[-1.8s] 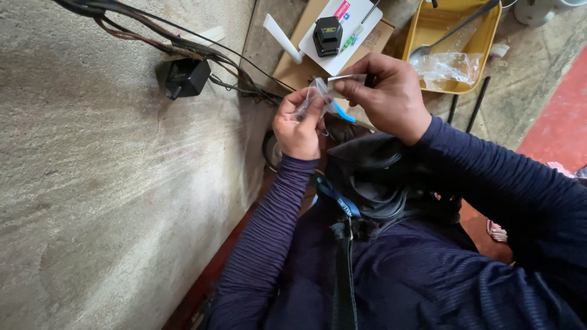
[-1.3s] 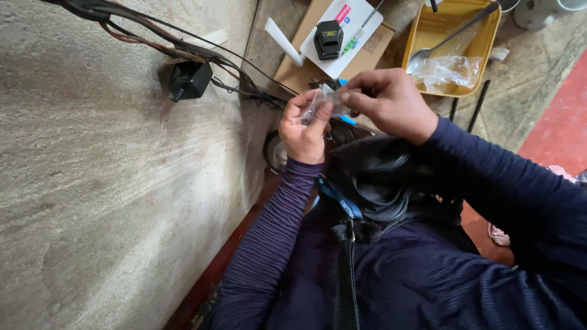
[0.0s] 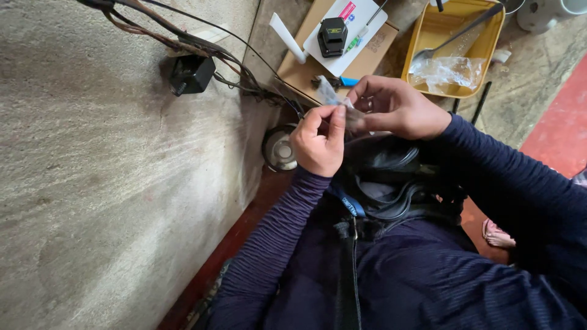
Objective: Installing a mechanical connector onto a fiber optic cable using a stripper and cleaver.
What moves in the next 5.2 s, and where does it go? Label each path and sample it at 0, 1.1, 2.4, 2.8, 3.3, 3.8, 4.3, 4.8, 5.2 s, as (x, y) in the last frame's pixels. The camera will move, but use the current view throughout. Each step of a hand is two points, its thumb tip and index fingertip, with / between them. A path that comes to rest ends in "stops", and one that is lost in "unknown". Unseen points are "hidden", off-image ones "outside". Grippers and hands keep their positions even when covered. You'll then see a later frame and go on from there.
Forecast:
small blue connector boot: hidden hidden (324, 113) (317, 123) (276, 145) (276, 158) (266, 161) (246, 157) (244, 157)
black fiber optic cable: (284, 84) (281, 116) (274, 119) (267, 128) (311, 102) (280, 144) (292, 139) (303, 150) (263, 166)
left hand: (342, 109)/(336, 111) (319, 117)/(314, 115) (319, 116)/(315, 111) (312, 126)/(310, 123) (271, 154)/(269, 144) (269, 162)/(277, 156) (269, 164)/(259, 154) (242, 167)/(242, 154) (237, 168)/(239, 155)

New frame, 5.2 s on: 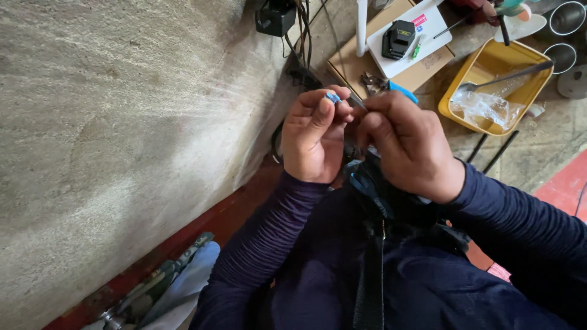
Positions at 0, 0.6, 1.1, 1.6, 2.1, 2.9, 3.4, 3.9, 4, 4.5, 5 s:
small blue connector boot: (333, 97) (333, 104) (336, 107) (337, 106) (337, 99) (344, 95) (344, 97) (340, 98) (342, 97) (357, 88) (360, 88)
black fiber optic cable: (360, 103) (349, 115) (351, 117) (351, 114) (349, 109) (350, 111) (353, 113) (348, 114) (349, 114) (361, 103) (365, 108)
left hand: (324, 104)/(327, 94) (326, 112)/(322, 98) (332, 114)/(318, 94) (336, 115)/(318, 91) (336, 108)/(315, 87) (342, 98)/(309, 109) (345, 102)/(318, 74) (341, 101)/(312, 107) (342, 101)/(312, 109) (348, 102)/(322, 83) (358, 94)/(352, 90)
right hand: (370, 115)/(364, 114) (353, 129)/(361, 121) (353, 130)/(362, 122) (352, 125)/(360, 120) (353, 125)/(356, 118) (346, 130)/(356, 129) (344, 129)/(357, 127) (341, 132)/(350, 130) (342, 132)/(351, 129) (358, 116)/(364, 114) (363, 115)/(369, 115)

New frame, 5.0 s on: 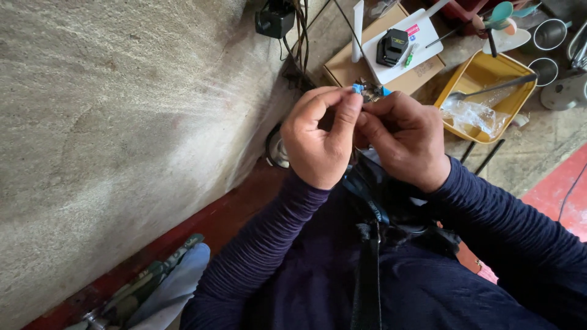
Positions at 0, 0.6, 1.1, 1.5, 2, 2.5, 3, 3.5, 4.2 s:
small blue connector boot: (358, 89) (355, 91) (353, 93) (354, 98) (349, 101) (348, 99) (361, 92) (348, 101) (343, 130)
black fiber optic cable: (361, 108) (356, 107) (360, 105) (363, 108) (363, 114) (366, 116) (369, 107) (355, 105) (354, 132)
left hand: (356, 94)/(349, 91) (347, 91)/(345, 96) (350, 98)/(346, 94) (355, 101)/(347, 99) (353, 103)/(342, 100) (349, 101)/(339, 96) (362, 98)/(352, 92) (343, 109)/(342, 103) (341, 139)/(340, 124)
right hand: (360, 116)/(365, 117) (352, 119)/(359, 115) (364, 117)/(363, 118) (364, 119)/(361, 121) (358, 123)/(362, 120) (357, 126)/(360, 123) (365, 117)/(362, 115) (360, 118)/(361, 102) (366, 137)/(356, 135)

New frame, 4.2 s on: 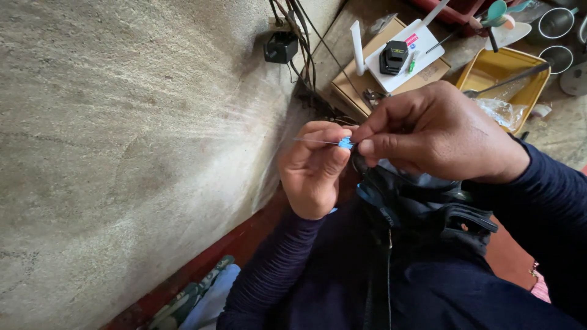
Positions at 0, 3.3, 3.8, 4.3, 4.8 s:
small blue connector boot: (345, 143) hidden hidden hidden (547, 89)
black fiber optic cable: (356, 144) hidden hidden hidden (533, 110)

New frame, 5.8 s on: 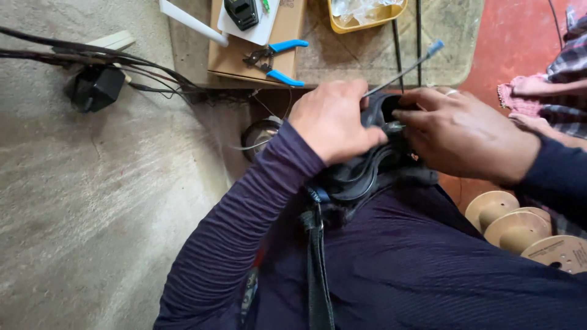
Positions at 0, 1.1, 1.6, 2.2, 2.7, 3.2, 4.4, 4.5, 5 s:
small blue connector boot: (436, 47) (283, 22) (380, 47) (379, 42) (313, 33) (233, 48) (172, 102) (175, 105) (194, 145)
black fiber optic cable: (385, 83) (288, 78) (361, 85) (361, 82) (302, 96) (259, 85) (218, 122) (233, 127) (230, 157)
blue plastic fiber length guide: hidden hidden hidden hidden (384, 116) (261, 73) (221, 155) (216, 154) (190, 160)
left hand: (386, 125)/(357, 107) (317, 94)/(309, 98) (353, 107)/(344, 108) (354, 110)/(345, 112) (325, 111)/(314, 85) (252, 69)/(279, 64) (227, 156)/(215, 142) (225, 159)/(211, 145) (191, 175)/(178, 137)
right hand: (405, 143)/(395, 124) (393, 171)/(364, 158) (368, 137)/(366, 123) (385, 136)/(386, 133) (391, 120)/(383, 108) (275, 72)/(267, 52) (229, 133)/(225, 111) (233, 135)/(228, 112) (239, 160)/(244, 145)

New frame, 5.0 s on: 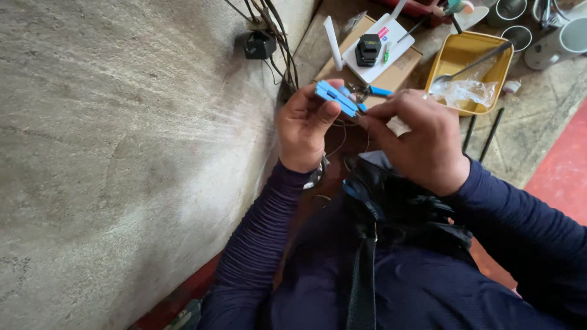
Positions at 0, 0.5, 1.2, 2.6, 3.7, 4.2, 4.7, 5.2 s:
black fiber optic cable: (360, 113) (356, 118) (357, 114) (296, 156) (296, 117) (288, 118) (291, 117) (297, 117)
blue plastic fiber length guide: (337, 99) (342, 100) (339, 99) (288, 129) (280, 144) (284, 145) stops
blue-handled fiber stripper: (365, 95) (365, 95) (365, 95) (364, 105) (328, 140) stops
left hand: (335, 105)/(336, 83) (343, 106)/(344, 81) (338, 92)/(344, 88) (291, 128)/(294, 121) (283, 148)/(289, 134) (288, 149)/(292, 134) (291, 150)/(297, 137) (292, 150)/(297, 135)
right hand: (365, 118)/(376, 109) (358, 122)/(368, 125) (355, 126)/(364, 129) (372, 118)/(371, 96) (358, 162)/(319, 110) (358, 164)/(317, 111) stops

